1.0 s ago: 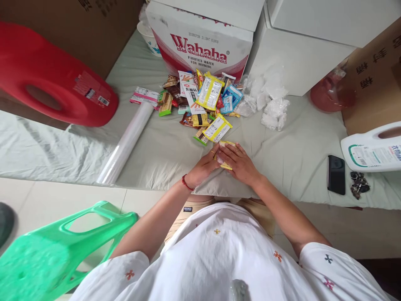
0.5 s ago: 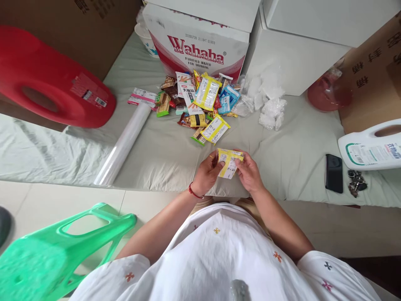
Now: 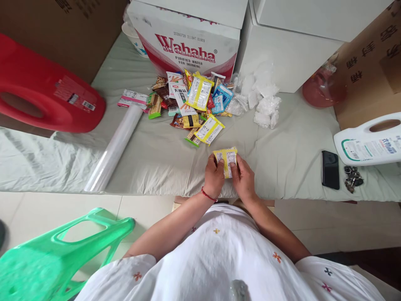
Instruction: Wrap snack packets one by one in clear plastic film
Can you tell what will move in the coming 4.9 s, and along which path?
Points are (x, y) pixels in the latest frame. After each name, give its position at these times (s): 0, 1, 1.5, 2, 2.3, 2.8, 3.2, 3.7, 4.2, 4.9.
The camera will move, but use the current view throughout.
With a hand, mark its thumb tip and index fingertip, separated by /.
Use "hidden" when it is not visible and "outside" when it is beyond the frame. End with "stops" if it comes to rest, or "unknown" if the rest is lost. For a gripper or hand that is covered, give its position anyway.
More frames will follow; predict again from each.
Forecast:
film-wrapped yellow snack packet: (226, 161) (322, 91) stops
clear plastic film sheet: (265, 119) (265, 119) (267, 115) (237, 148) (237, 157) (238, 159) (260, 166) (255, 167) (244, 157) (230, 158)
small crumpled wad of plastic film: hidden hidden hidden hidden hidden (222, 161) (225, 144) (246, 122) stops
left hand: (222, 159)/(221, 156) (179, 176)/(182, 174) (194, 169)/(197, 169) (218, 158)/(219, 152) (226, 154)/(222, 156) (221, 155)/(216, 157) (220, 139)/(213, 143) (239, 150)/(242, 160) (218, 154)/(218, 166) (233, 170)/(226, 174)
right hand: (232, 164)/(230, 156) (336, 80)/(330, 82) (273, 105)/(277, 105) (243, 148)/(244, 149) (249, 152)/(250, 153) (254, 153)/(253, 154) (273, 161)/(273, 162) (269, 165)/(268, 165) (256, 164)/(258, 166) (240, 169)/(240, 170)

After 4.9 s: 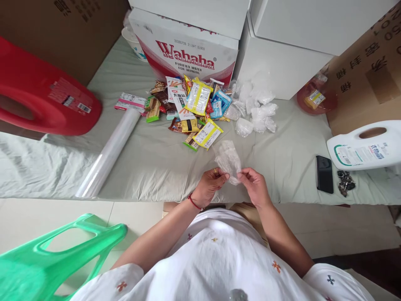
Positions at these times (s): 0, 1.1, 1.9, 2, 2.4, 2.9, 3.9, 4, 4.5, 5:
clear plastic film sheet: (229, 162) (223, 176) (229, 173) (226, 171) (230, 169) (236, 172) (238, 179) (238, 180) (233, 169) (224, 165)
left hand: (232, 175)/(224, 178) (222, 172)/(222, 176) (210, 163)/(207, 166) (212, 165)/(210, 169) (224, 179)/(216, 160) (222, 171)/(222, 171) (238, 184)/(231, 179) (232, 177)/(227, 178) (208, 157)/(203, 161) (205, 158)/(199, 161)
right hand: (239, 174)/(239, 175) (225, 167)/(224, 168) (250, 191)/(247, 186) (234, 186)/(231, 176) (234, 177)/(225, 174) (240, 178)/(235, 175) (251, 180)/(245, 181) (252, 179)/(246, 182) (264, 176)/(264, 176) (248, 169)/(245, 164)

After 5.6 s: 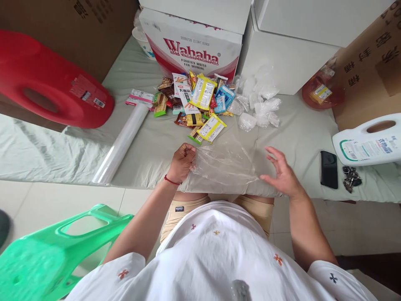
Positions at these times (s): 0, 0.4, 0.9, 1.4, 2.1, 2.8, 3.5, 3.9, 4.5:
clear plastic film sheet: (224, 163) (225, 170) (226, 158) (234, 158) (226, 168) (230, 167) stops
yellow and white snack packet: (212, 127) (212, 127) (212, 127) (212, 127) (212, 127) (212, 127) (207, 130) (238, 117) (224, 160)
left hand: (199, 148)/(192, 151) (197, 150)/(189, 152) (194, 163)/(186, 153) (238, 161)/(241, 138) (193, 204)/(204, 203) (210, 167)/(211, 153) (211, 166)/(211, 150) (214, 170)/(210, 149) (212, 173)/(208, 148)
right hand: (261, 173)/(266, 150) (260, 168)/(255, 167) (262, 167)/(261, 166) (260, 170)/(257, 170) (262, 172)/(258, 173) (278, 178)/(267, 180) (218, 129)/(204, 121) (242, 133)/(238, 110) (229, 158)/(223, 143)

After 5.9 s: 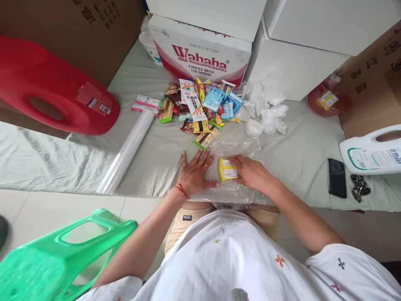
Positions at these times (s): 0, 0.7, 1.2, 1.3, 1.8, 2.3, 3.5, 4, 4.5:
clear plastic film sheet: (234, 176) (235, 173) (234, 178) (233, 177) (226, 179) (226, 181) (236, 180) (240, 180) (243, 178)
left hand: (218, 181)/(214, 155) (217, 180)/(212, 156) (220, 167)/(209, 138) (218, 164)/(214, 142) (202, 174)/(200, 182) (205, 161)/(211, 162) (228, 180)/(240, 175) (231, 184)/(237, 176) (230, 184)/(236, 176)
right hand: (237, 179)/(226, 159) (228, 150)/(226, 148) (233, 165)/(227, 168) (233, 168)/(227, 171) (236, 182)/(231, 181) (236, 182)/(229, 182) (230, 178)/(223, 177) (256, 160)/(257, 151) (260, 160)/(260, 149)

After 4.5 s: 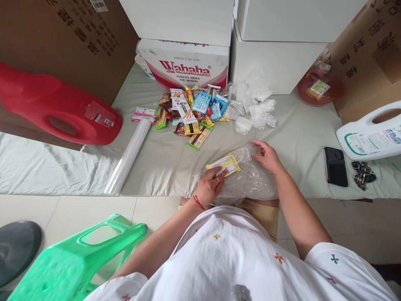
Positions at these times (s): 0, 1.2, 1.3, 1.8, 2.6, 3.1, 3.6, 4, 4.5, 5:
clear plastic film sheet: (237, 174) (230, 173) (228, 173) (222, 172) (209, 173) (216, 171) (230, 165) (236, 162) (232, 162) (224, 161)
left hand: (222, 180)/(228, 172) (219, 182)/(229, 173) (218, 181)/(228, 173) (212, 178)/(226, 173) (187, 170)/(190, 181) (224, 179)/(230, 167) (222, 174)/(224, 161) stops
right hand: (250, 154)/(250, 144) (242, 191)/(235, 190) (241, 186)/(234, 186) (224, 159)/(222, 159) (224, 159)/(222, 160) (225, 159)/(222, 160) (237, 163)/(234, 154) (247, 148)/(249, 141) (236, 157)/(239, 154) (224, 164)/(220, 161)

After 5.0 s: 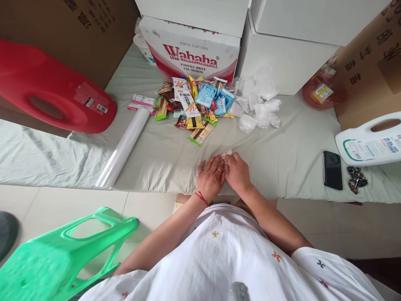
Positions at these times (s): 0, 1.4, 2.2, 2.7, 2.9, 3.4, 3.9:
clear plastic film sheet: (226, 159) (223, 166) (226, 162) (224, 164) (225, 165) (227, 167) (229, 161)
left hand: (224, 171)/(226, 160) (218, 163)/(212, 164) (222, 165)/(224, 150) (211, 159)/(217, 147) (215, 166)/(227, 161) (215, 180)/(228, 162) (229, 172)/(230, 153)
right hand: (226, 162)/(221, 158) (215, 178)/(213, 166) (236, 175)/(235, 153) (228, 179)/(221, 167) (229, 179)/(221, 167) (234, 180)/(226, 169) (237, 167)/(230, 153)

